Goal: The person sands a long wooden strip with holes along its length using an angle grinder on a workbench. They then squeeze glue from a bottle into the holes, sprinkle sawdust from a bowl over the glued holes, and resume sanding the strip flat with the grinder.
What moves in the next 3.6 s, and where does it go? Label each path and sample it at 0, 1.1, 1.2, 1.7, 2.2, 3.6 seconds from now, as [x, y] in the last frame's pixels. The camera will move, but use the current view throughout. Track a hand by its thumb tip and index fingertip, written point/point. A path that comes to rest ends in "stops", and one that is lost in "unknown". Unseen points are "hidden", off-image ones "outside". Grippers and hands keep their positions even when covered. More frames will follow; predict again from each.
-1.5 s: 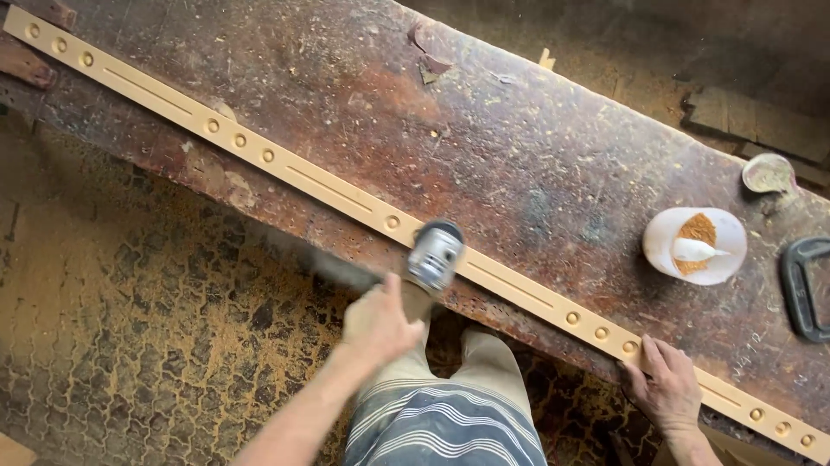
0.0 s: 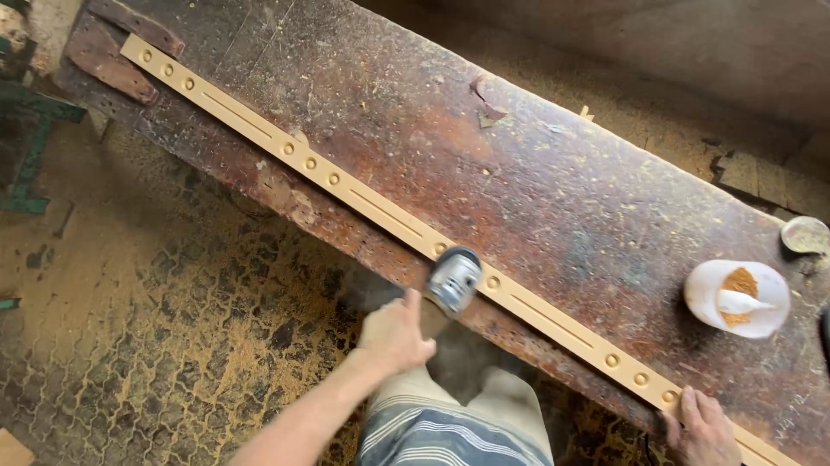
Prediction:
long wooden strip with round holes and grooves: [467, 265] [474, 272] [472, 271] [460, 280] [464, 282] [495, 307]
angle grinder with black pad, maroon disc and yellow cord: [438, 308] [441, 313] [446, 314] [296, 255] [444, 330] [117, 164]
left hand: [429, 344]/[406, 296] [408, 344]/[393, 295] [416, 345]/[400, 296] [321, 266]/[287, 239] [435, 355]/[417, 311] [115, 162]/[81, 142]
right hand: [666, 413]/[689, 386] [590, 379]/[654, 371] [589, 376]/[652, 368] [586, 375]/[654, 371] [583, 382]/[650, 377] [479, 315]/[510, 287]

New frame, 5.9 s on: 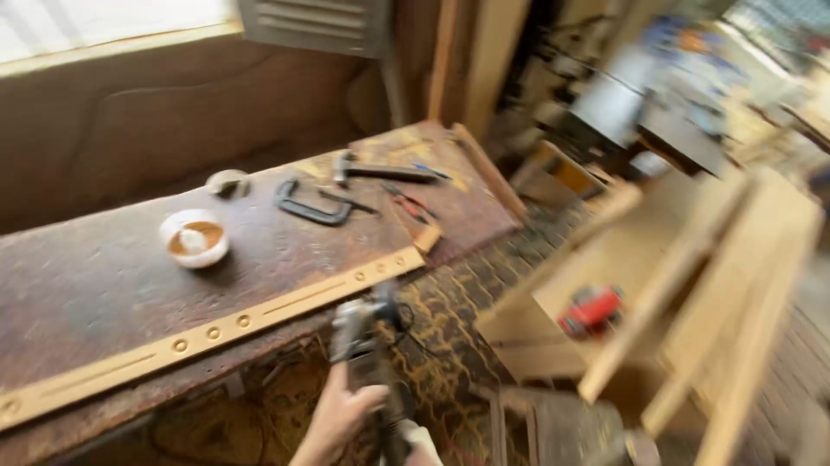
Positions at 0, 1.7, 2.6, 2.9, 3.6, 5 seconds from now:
long wooden strip with round holes and grooves: [16, 405] [16, 405] [16, 405] [16, 405] [16, 405] [91, 370]
angle grinder with black pad, maroon disc and yellow cord: [370, 369] [455, 217] [455, 217] [455, 217] hidden hidden
angle grinder with yellow pad and red cord: [616, 453] [616, 453] [536, 379] [450, 422] outside outside

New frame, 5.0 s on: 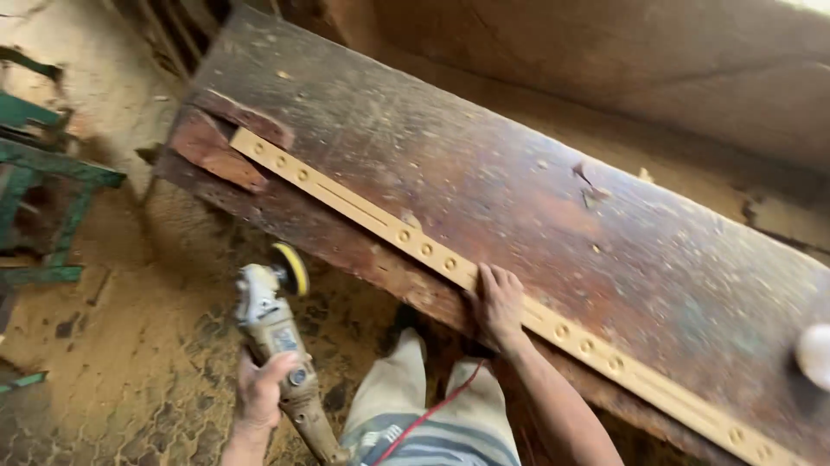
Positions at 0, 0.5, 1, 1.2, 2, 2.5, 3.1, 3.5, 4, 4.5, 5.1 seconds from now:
long wooden strip with round holes and grooves: [586, 346] [608, 362] [618, 368] [617, 369] [613, 365] [618, 362] [630, 378] [627, 375] [612, 371] stops
angle grinder with yellow pad and red cord: [281, 356] [227, 260] [217, 212] [256, 232] [213, 209] [377, 304] [228, 208] [324, 267] [449, 318] [346, 277] [443, 342]
left hand: [287, 355]/[279, 328] [244, 276]/[225, 256] [232, 224]/[207, 205] [270, 252]/[244, 223] [231, 222]/[200, 200] [374, 331]/[351, 290] [246, 222]/[205, 203] [337, 286]/[304, 257] [448, 345]/[421, 302] [358, 298]/[331, 277] [440, 366]/[411, 324]
right hand: [466, 293]/[481, 263] [508, 325]/[525, 292] [534, 340]/[544, 307] [532, 339]/[544, 306] [532, 337]/[543, 304] [532, 332]/[544, 301] [615, 382]/[627, 354] [616, 380]/[629, 351] [604, 379]/[618, 352] stops

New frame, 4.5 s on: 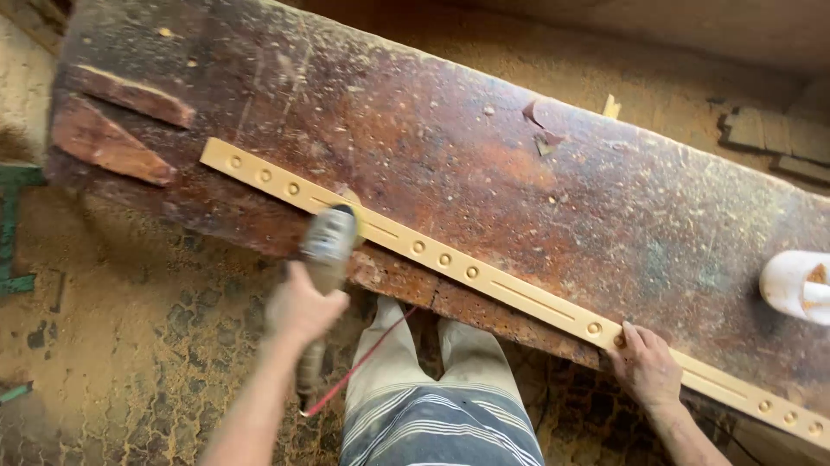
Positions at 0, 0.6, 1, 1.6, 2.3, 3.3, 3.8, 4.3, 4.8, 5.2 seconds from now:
long wooden strip with round holes and grooves: [620, 340] [622, 346] [583, 332] [541, 306] [538, 287] [533, 296] [542, 290] [537, 288] [527, 295] [538, 283]
angle grinder with yellow pad and red cord: [322, 278] [433, 334] [390, 331] [178, 220] [415, 295] [308, 260] [485, 313] [529, 349] [314, 296] [473, 319]
left hand: [337, 299]/[308, 276] [431, 359]/[400, 315] [396, 363]/[365, 321] [198, 228]/[154, 218] [429, 314]/[388, 277] [327, 277]/[284, 254] [492, 341]/[456, 305] [532, 382]/[503, 342] [343, 311]/[294, 294] [487, 346]/[445, 311]
right hand: [611, 352]/[625, 325] [607, 355]/[624, 328] [573, 341]/[587, 316] [629, 363]/[652, 328] [651, 358]/[667, 340] [653, 362]/[669, 344] [651, 356]/[668, 339] [648, 351]/[663, 333] [645, 352]/[661, 334] [646, 344]/[661, 326]

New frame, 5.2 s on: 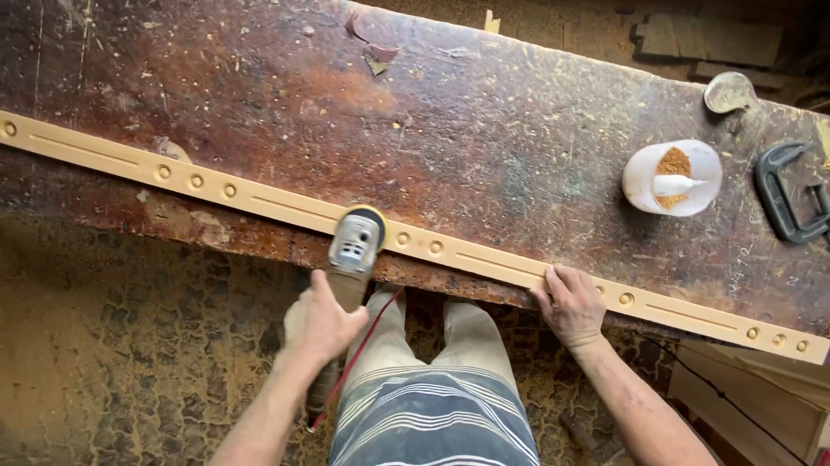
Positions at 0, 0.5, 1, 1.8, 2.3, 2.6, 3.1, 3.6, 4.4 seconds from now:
long wooden strip with round holes and grooves: [403, 239] [418, 235] [401, 236] [415, 237] [414, 238] [402, 240] [402, 245] [421, 244] [384, 238]
angle grinder with yellow pad and red cord: [345, 285] [367, 286] [374, 298] [385, 298] [388, 296] [248, 275] [257, 296] [492, 336] [476, 338]
left hand: [357, 310]/[316, 280] [388, 308]/[348, 282] [388, 322]/[347, 296] [401, 325]/[359, 293] [399, 324]/[357, 291] [276, 294]/[222, 278] [285, 316]/[233, 299] [502, 360]/[470, 334] [497, 358]/[454, 339]
right hand: [535, 288]/[548, 269] [535, 283]/[549, 264] [529, 284]/[542, 265] [535, 283]/[550, 264] [532, 284]/[546, 265] [529, 282]/[542, 263] [528, 285]/[543, 266] [612, 300]/[624, 284] [753, 337]/[756, 337]

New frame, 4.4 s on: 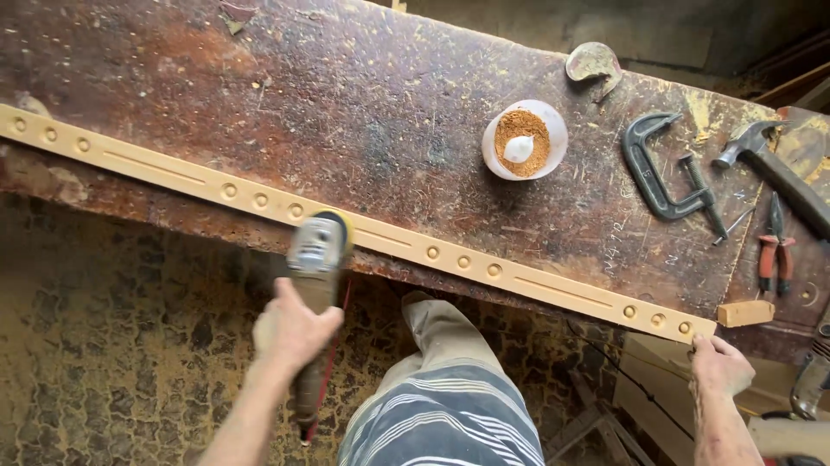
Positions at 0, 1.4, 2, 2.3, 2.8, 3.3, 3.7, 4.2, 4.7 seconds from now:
long wooden strip with round holes and grooves: [262, 201] [300, 241] [336, 232] [305, 221] [292, 227] [436, 258] [480, 280] [450, 267] [496, 289]
angle grinder with yellow pad and red cord: [313, 291] [496, 358] [600, 370] [404, 315] [399, 320] [590, 358] [680, 385] [613, 378] [677, 389]
left hand: [332, 313]/[290, 291] [513, 384]/[474, 352] [605, 396]/[573, 362] [432, 328]/[377, 318] [429, 330]/[368, 318] [611, 384]/[568, 356] [689, 411]/[660, 377] [635, 398]/[596, 386] [692, 408]/[651, 392]
right hand: [699, 334]/[704, 335] [677, 324]/[678, 328] [680, 334]/[676, 327] [683, 333]/[674, 332] [677, 329]/[669, 328] [704, 333]/[676, 330] [717, 337]/[686, 336] [619, 266]/[608, 246] [554, 298]/[522, 278]

